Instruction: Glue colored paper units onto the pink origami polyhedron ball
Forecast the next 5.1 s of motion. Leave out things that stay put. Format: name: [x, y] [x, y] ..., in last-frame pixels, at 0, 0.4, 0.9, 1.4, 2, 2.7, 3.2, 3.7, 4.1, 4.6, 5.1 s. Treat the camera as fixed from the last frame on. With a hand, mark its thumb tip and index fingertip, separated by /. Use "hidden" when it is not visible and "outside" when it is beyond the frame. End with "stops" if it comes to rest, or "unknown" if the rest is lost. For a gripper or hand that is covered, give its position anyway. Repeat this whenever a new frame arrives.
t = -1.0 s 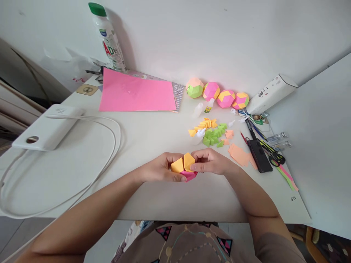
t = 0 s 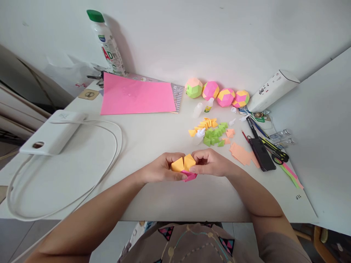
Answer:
partly built pink and yellow origami ball: [185, 169] [186, 170] [188, 169] [186, 168] [185, 169] [186, 169] [187, 170] [186, 167] [187, 164] [188, 161] [189, 163]
left hand: [186, 178]/[188, 171] [187, 179]/[187, 173] [188, 178]/[192, 169] [182, 159]/[182, 165] [182, 161]/[181, 166] [185, 163]/[181, 169] [186, 165]/[182, 172] [187, 161]/[183, 166] [185, 155]/[184, 162] [181, 155]/[189, 152] [182, 163]/[192, 155]
right hand: [190, 172]/[197, 169] [191, 174]/[196, 172] [190, 160]/[191, 161] [191, 161]/[194, 161] [191, 163]/[196, 164] [190, 164]/[194, 165] [189, 164]/[192, 165] [188, 163]/[191, 165] [189, 159]/[192, 163] [194, 155]/[190, 151] [195, 159]/[192, 153]

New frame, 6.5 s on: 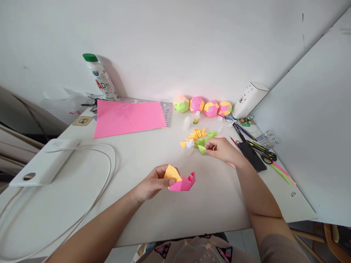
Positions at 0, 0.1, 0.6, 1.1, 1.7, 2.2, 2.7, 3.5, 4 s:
partly built pink and yellow origami ball: [180, 181] [179, 183] [177, 190] [176, 180] [177, 181] [177, 182] [176, 176] [176, 178] [176, 179]
green folded paper unit: [202, 150] [201, 155] [183, 172] [180, 165] [183, 160] [184, 162] [182, 163] [181, 158] [183, 160]
left hand: [175, 181]/[174, 182] [174, 180]/[174, 181] [169, 180]/[170, 185] [169, 169]/[171, 175] [170, 160]/[173, 172] [170, 163]/[172, 175] [169, 166]/[174, 170] [173, 171]/[173, 177] [175, 173]/[175, 179]
right hand: [205, 152]/[207, 153] [205, 155]/[205, 156] [188, 170]/[187, 171] [183, 161]/[187, 167] [185, 157]/[188, 162] [184, 159]/[187, 164] [183, 162]/[187, 165] [184, 159]/[185, 162] [186, 153]/[190, 146]

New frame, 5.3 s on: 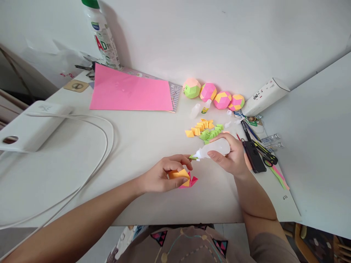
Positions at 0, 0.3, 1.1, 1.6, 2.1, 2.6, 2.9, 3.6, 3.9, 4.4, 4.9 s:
small translucent white glue bottle: [214, 149] [215, 151] [215, 152] [214, 154] [212, 155] [214, 154] [212, 154] [214, 154] [212, 154] [215, 153] [225, 148]
right hand: [207, 151]/[213, 146] [205, 155]/[211, 146] [204, 158]/[210, 148] [203, 162]/[209, 150] [202, 161]/[209, 150] [201, 161]/[208, 150] [201, 161]/[208, 150] [202, 161]/[209, 150] [201, 161]/[208, 149] [203, 159]/[210, 148] [219, 149]/[220, 142]

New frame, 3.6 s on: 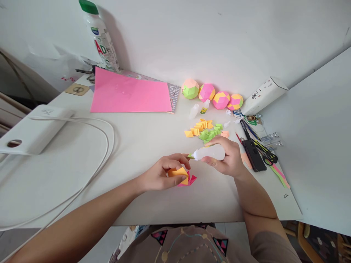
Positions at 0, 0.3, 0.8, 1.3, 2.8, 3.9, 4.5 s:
green folded paper unit: [191, 156] [190, 156] [191, 155] [192, 153] [193, 155] [188, 173] [189, 173]
small translucent white glue bottle: [211, 153] [209, 153] [212, 152] [222, 146] [201, 142] stops
left hand: [187, 177]/[177, 183] [186, 177]/[177, 183] [185, 176]/[181, 182] [182, 175]/[177, 181] [175, 159]/[174, 167] [178, 167]/[172, 172] [179, 168]/[173, 173]
right hand: [200, 160]/[207, 149] [199, 160]/[206, 148] [201, 158]/[208, 147] [216, 148]/[218, 141] [200, 142]/[198, 146] [194, 171]/[193, 169] [192, 171]/[192, 169]

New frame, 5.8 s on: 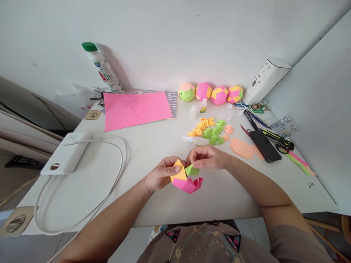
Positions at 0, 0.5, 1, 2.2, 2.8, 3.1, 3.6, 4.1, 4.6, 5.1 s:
partly built pink and yellow origami ball: [185, 181] [185, 181] [185, 181] [186, 182] [185, 180] [185, 180] [185, 181] [185, 182] [184, 173] [184, 175]
green folded paper unit: [192, 170] [192, 170] [193, 171] [192, 172] [194, 173] [193, 173] [194, 174] [192, 172] [189, 161] [189, 162]
left hand: [181, 168]/[177, 175] [181, 168]/[176, 174] [182, 167]/[178, 174] [182, 169]/[177, 174] [184, 169]/[178, 173] [185, 169]/[179, 173] [184, 169]/[179, 174] [185, 168]/[180, 172] [182, 162]/[179, 168] [182, 162]/[180, 167]
right hand: [193, 166]/[194, 165] [193, 165]/[193, 166] [193, 166]/[195, 169] [192, 167]/[192, 170] [191, 167]/[190, 170] [191, 166]/[190, 170] [191, 169]/[190, 171] [190, 169]/[187, 167] [189, 160]/[186, 153] [189, 165]/[186, 157]

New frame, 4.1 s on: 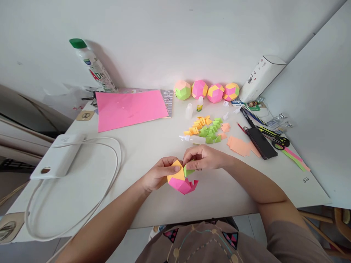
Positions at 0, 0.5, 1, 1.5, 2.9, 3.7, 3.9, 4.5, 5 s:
partly built pink and yellow origami ball: [182, 181] [180, 172] [180, 174] [180, 175] [178, 160] [185, 171] [185, 178] [186, 176] [185, 175]
green folded paper unit: [188, 171] [185, 160] [186, 161] [186, 163] [176, 152] [178, 163] [180, 167] [180, 165] [178, 164]
left hand: [181, 168]/[176, 172] [178, 161]/[175, 167] [178, 162]/[176, 167] [179, 162]/[175, 167] [175, 159]/[175, 163] [179, 169]/[179, 170] [180, 172]/[178, 174] [180, 171]/[178, 175] [178, 169]/[176, 173]
right hand: [186, 169]/[184, 167] [185, 159]/[182, 152] [185, 164]/[182, 156] [184, 166]/[182, 159] [188, 158]/[182, 145] [196, 167]/[187, 155] [201, 141]/[199, 137] [209, 139]/[210, 140] [210, 133]/[210, 134]

